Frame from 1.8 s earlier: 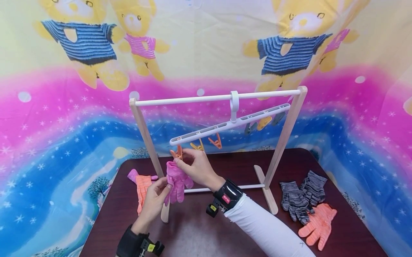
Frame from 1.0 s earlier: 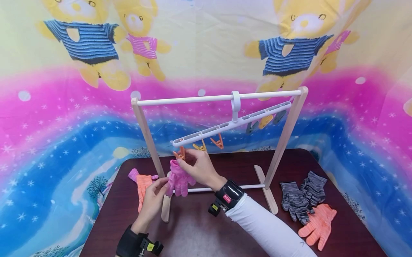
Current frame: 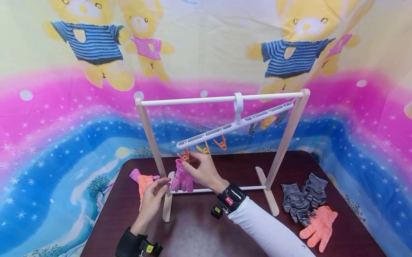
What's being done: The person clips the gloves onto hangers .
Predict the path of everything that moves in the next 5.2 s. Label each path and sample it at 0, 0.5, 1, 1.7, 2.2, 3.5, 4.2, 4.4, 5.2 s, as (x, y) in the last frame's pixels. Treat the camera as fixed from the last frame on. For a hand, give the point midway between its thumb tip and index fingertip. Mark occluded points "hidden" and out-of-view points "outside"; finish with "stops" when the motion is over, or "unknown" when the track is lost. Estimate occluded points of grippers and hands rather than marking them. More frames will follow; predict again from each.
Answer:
pink knit glove: (182, 178) (186, 177) (189, 176) (192, 178) stops
left hand: (170, 182) (170, 184) (171, 185) (172, 187) (172, 189) (178, 199) (184, 204) (186, 206) (200, 213)
right hand: (183, 160) (186, 160) (192, 162) (201, 166) (207, 169) (216, 193) (220, 198) (221, 198) (234, 198)

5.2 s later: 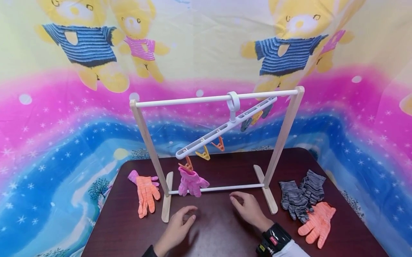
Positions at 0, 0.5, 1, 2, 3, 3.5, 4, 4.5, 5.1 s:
orange knit glove: (319, 222) (319, 222) (319, 222) (319, 222) (314, 229) (315, 229) (316, 220) (317, 211) (305, 201)
left hand: (198, 213) (204, 215) (213, 219) (224, 226) (233, 235) (232, 235) (231, 234) (231, 234) (232, 226)
right hand: (232, 197) (243, 197) (254, 197) (291, 197) (316, 217) (315, 218) unknown

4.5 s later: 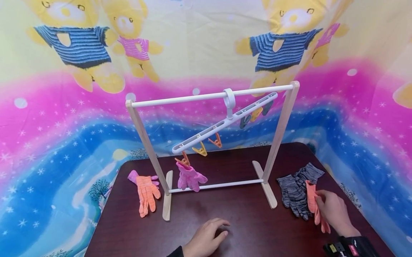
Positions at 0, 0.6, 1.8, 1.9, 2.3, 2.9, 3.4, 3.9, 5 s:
orange knit glove: (315, 205) (302, 195) (279, 191) (275, 191) (263, 190) (248, 191) (239, 189) (235, 187) (226, 184)
left hand: (231, 230) (232, 223) (234, 202) (234, 199) (234, 191) (231, 181) (224, 172) (217, 168) (205, 156)
right hand: (320, 196) (310, 188) (285, 185) (282, 185) (269, 186) (254, 185) (244, 184) (239, 183) (230, 178)

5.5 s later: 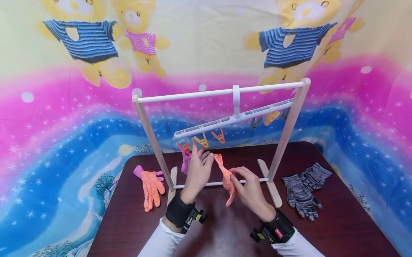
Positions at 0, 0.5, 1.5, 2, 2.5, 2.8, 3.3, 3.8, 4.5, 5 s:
orange knit glove: (227, 180) (226, 179) (224, 179) (223, 178) (223, 176) (223, 175) (223, 172) (223, 170) (223, 168) (227, 168)
left hand: (204, 144) (202, 138) (207, 131) (208, 130) (209, 131) (210, 135) stops
right hand: (232, 174) (230, 174) (228, 174) (227, 173) (226, 171) (227, 169) (227, 166) (227, 164) (226, 162) (231, 163)

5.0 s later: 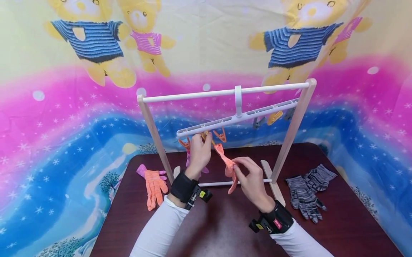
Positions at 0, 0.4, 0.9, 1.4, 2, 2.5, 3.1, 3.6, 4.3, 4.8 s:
orange knit glove: (230, 168) (228, 168) (226, 166) (225, 166) (224, 167) (224, 167) (224, 168) (223, 169) (214, 171) (214, 171)
left hand: (213, 136) (213, 136) (213, 136) (213, 136) (214, 134) (214, 135) (213, 132) (213, 135) (210, 140) (208, 144)

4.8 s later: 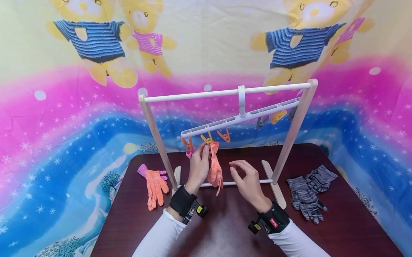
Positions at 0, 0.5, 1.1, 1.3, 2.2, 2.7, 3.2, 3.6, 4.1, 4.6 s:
left hand: (209, 144) (209, 150) (211, 159) (211, 162) (213, 173) (214, 179) (214, 186) (210, 190) (202, 191) (196, 192)
right hand: (232, 166) (232, 169) (233, 173) (233, 174) (234, 180) (234, 186) (234, 190) (233, 194) (227, 197) (220, 201)

